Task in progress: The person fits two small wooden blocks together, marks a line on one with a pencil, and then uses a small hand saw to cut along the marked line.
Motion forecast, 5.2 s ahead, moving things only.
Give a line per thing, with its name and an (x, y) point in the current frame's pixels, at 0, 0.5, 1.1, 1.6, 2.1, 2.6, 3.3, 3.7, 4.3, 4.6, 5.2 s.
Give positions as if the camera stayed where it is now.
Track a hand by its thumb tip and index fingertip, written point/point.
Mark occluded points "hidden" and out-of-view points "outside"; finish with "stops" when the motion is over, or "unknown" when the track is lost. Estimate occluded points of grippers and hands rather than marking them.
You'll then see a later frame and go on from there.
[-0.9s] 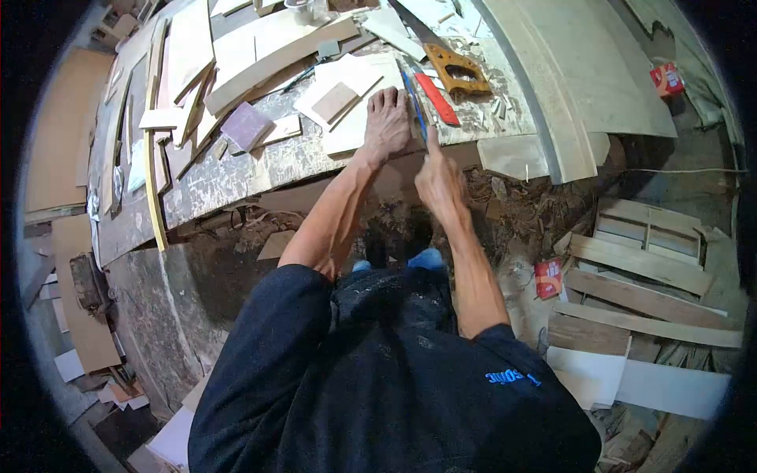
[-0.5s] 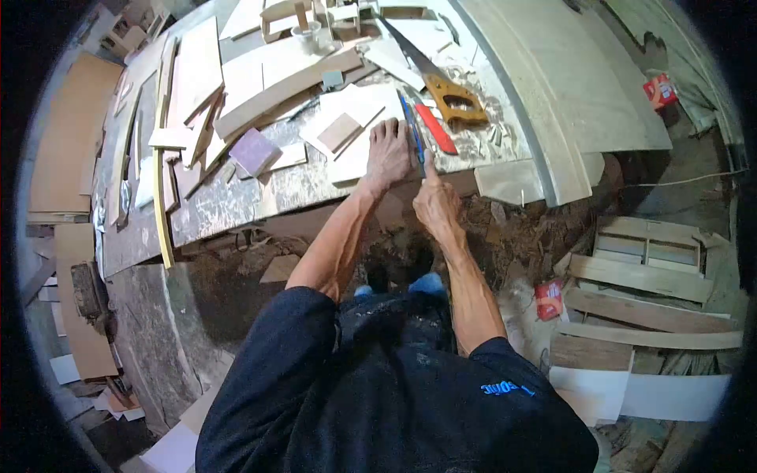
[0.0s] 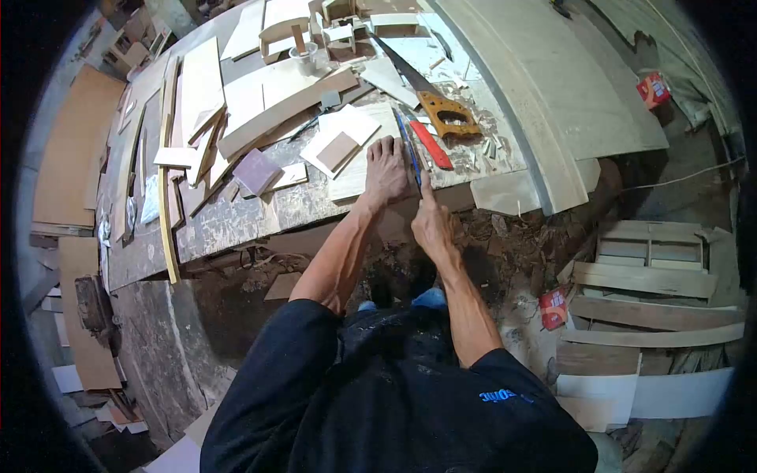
small hand saw with blue blade: (415, 163) (421, 184) (412, 154) (418, 172) (421, 179) (416, 160) (419, 174) (419, 169) (419, 175) (412, 153) (418, 169)
right hand: (422, 207)/(429, 172) (428, 225)/(433, 188) (421, 199)/(425, 159) (425, 215)/(432, 182) (431, 226)/(434, 186) (423, 206)/(429, 164) (426, 215)/(434, 180) (428, 217)/(434, 174) (428, 217)/(433, 180) (424, 198)/(427, 163) (426, 210)/(431, 176)

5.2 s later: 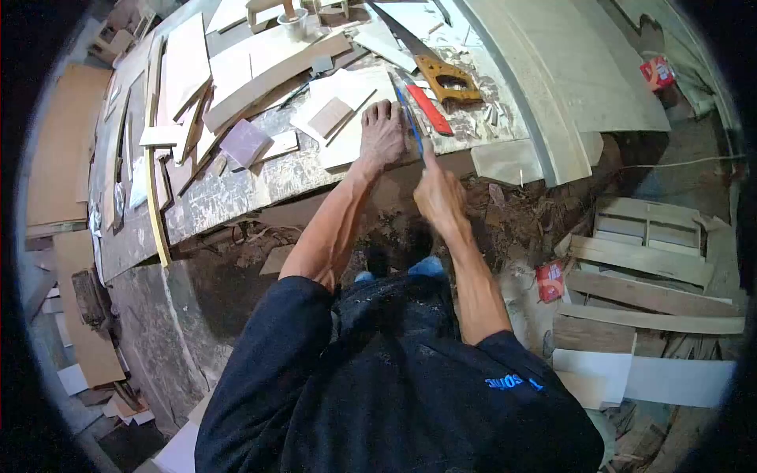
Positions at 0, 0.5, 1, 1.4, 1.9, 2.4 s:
small hand saw with blue blade: (416, 134) (411, 119) (422, 159) (422, 160) (417, 144) (412, 125)
right hand: (426, 177)/(431, 141) (419, 170)/(424, 130) (429, 206)/(436, 173) (427, 213)/(437, 171) (423, 192)/(433, 153) (416, 175)/(426, 137)

